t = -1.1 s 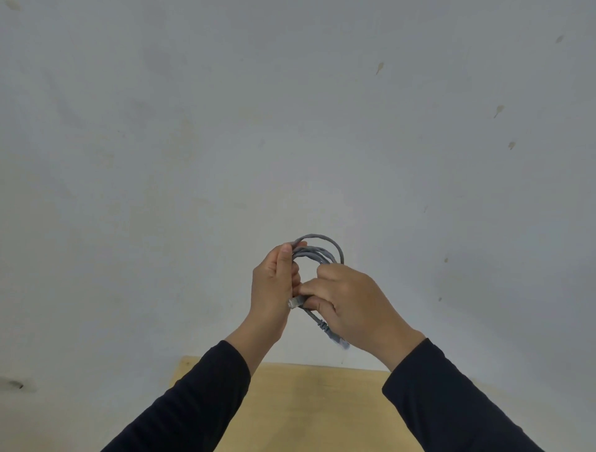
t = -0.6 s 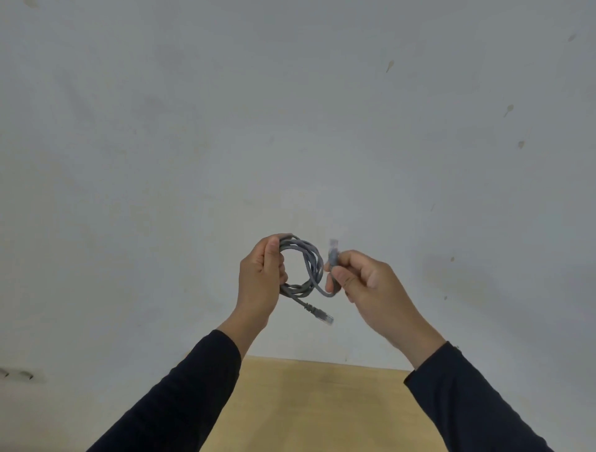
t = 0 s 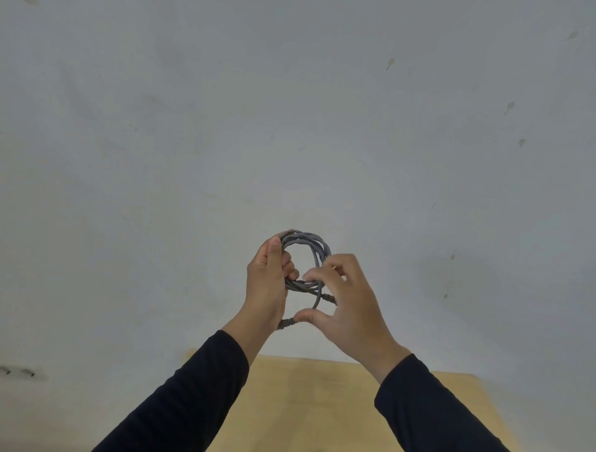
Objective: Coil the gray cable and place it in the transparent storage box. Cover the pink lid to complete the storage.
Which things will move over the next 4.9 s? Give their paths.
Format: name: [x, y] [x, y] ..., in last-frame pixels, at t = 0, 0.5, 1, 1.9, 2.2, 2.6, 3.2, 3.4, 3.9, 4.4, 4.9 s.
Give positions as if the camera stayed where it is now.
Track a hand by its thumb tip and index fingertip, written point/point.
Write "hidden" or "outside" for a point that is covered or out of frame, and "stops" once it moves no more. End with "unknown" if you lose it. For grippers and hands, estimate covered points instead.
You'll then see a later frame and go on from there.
gray cable: [305, 262] [313, 310] outside outside outside outside outside outside outside outside hidden
left hand: [277, 238]/[297, 234] [285, 290]/[305, 287] [284, 450]/[300, 443] outside outside outside outside outside outside outside outside
right hand: [294, 312]/[304, 276] [323, 307]/[325, 278] outside/[322, 438] outside outside outside outside outside outside outside outside

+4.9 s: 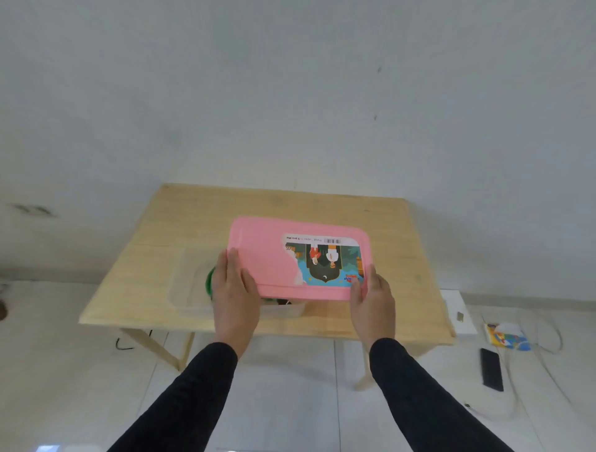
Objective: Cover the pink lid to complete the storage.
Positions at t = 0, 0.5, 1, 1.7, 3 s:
pink lid with sticker: [300, 259] [233, 277] [235, 270] [235, 275] [268, 184]
transparent storage box: [238, 284] [238, 284] [238, 284] [236, 310] [267, 210]
left hand: [244, 268]/[231, 247] [177, 288]/[175, 273] [182, 280]/[177, 263] [183, 286]/[177, 266] [223, 187]/[223, 177]
right hand: [357, 279]/[368, 262] [289, 287]/[301, 272] [289, 284]/[303, 269] [289, 287]/[300, 266] [304, 194]/[313, 183]

